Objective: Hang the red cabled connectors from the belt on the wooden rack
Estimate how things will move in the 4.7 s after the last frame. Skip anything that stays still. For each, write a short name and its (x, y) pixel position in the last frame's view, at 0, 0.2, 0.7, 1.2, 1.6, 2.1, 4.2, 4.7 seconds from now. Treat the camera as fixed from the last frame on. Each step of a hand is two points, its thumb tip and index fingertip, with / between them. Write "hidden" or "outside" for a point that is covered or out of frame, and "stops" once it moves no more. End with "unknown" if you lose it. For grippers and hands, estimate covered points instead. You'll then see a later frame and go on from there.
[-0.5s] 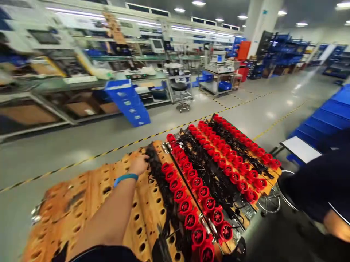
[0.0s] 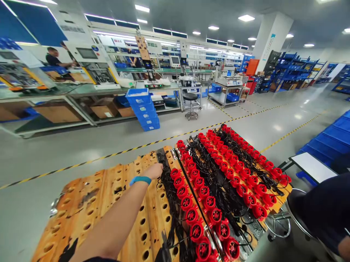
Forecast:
red connector with black cable: hidden hidden (275, 230) (208, 172) (175, 145) (176, 161) hidden hidden
left hand: (165, 167)/(163, 169) (179, 166)/(180, 168) outside/(295, 228) (243, 254)/(226, 201) (164, 166)/(165, 171) (158, 166)/(162, 167) unknown

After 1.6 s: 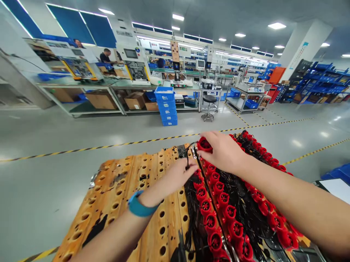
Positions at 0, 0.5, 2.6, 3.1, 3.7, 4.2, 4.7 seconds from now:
red connector with black cable: (205, 145) (196, 160) hidden hidden hidden (196, 168) (196, 168)
red connector with black cable: hidden hidden hidden hidden hidden (227, 152) (194, 154)
left hand: (198, 165)/(197, 170) (181, 162)/(184, 164) unknown
right hand: (200, 151)/(201, 140) (191, 163)/(192, 156) unknown

